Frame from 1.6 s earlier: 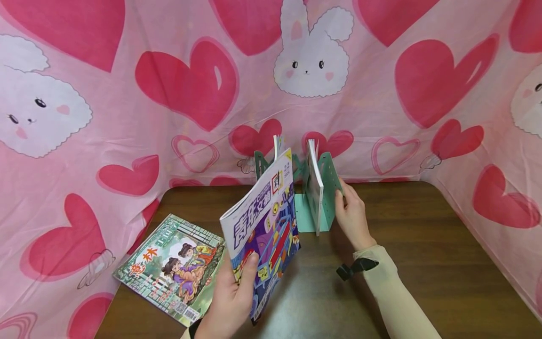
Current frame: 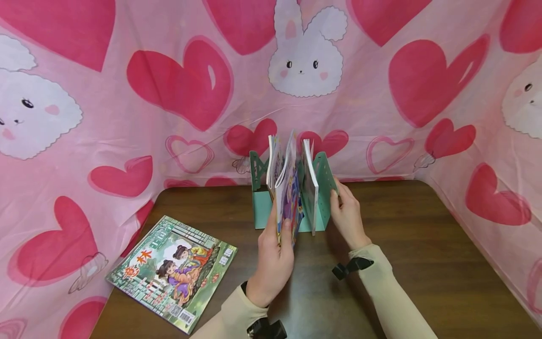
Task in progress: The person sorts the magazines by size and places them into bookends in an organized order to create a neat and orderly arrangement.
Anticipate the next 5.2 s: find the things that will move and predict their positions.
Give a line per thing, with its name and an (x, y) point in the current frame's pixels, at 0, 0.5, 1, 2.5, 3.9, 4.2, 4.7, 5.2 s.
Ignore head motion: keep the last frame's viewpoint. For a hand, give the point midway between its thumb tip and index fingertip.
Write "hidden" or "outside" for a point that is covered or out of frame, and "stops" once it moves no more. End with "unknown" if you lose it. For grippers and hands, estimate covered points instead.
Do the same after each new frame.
purple illustrated magazine: (289, 189) (294, 183) (292, 180) (297, 180) (288, 182) (283, 185) stops
left hand: (286, 207) (295, 198) (294, 192) (297, 187) (297, 207) (291, 213) (281, 220) (266, 224)

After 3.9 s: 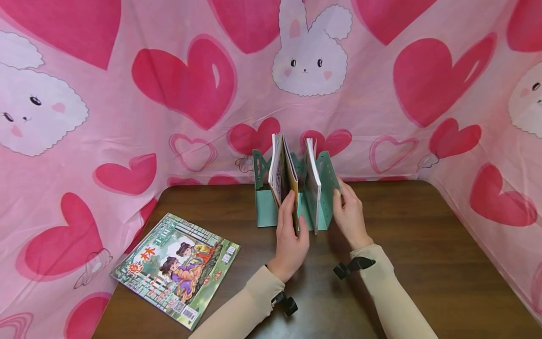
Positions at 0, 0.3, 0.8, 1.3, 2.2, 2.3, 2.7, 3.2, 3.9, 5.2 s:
left hand: (300, 206) (294, 212) (284, 219) (269, 223) (215, 224) (209, 224) (184, 232) (164, 246) (152, 265) (135, 265)

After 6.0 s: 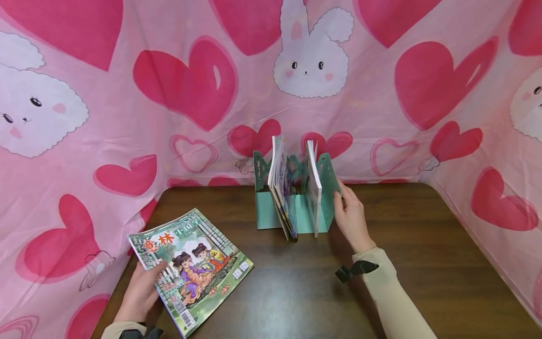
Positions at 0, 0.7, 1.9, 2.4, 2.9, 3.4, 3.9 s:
green magazine with two girls on the cover: (191, 268) (184, 253) (184, 226) (195, 226) (206, 228) (215, 231) (228, 233)
left hand: (159, 255) (156, 240) (173, 232) (185, 234) (197, 236) (207, 240) (220, 243)

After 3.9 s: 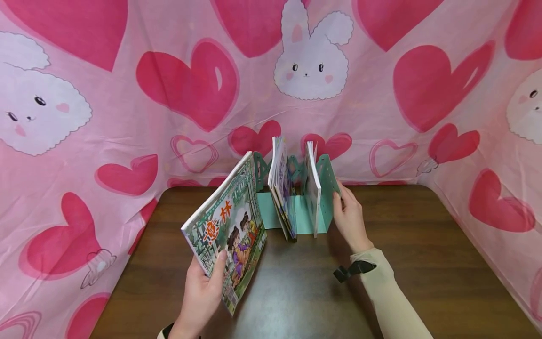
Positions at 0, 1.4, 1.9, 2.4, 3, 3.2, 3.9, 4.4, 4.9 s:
green magazine with two girls on the cover: (229, 232) (253, 185) (256, 176) (261, 177) (262, 178) (261, 178) (266, 176) (262, 176) hidden
left hand: (221, 242) (253, 203) (258, 194) (261, 190) (262, 191) (262, 191) (263, 193) (261, 197) unknown

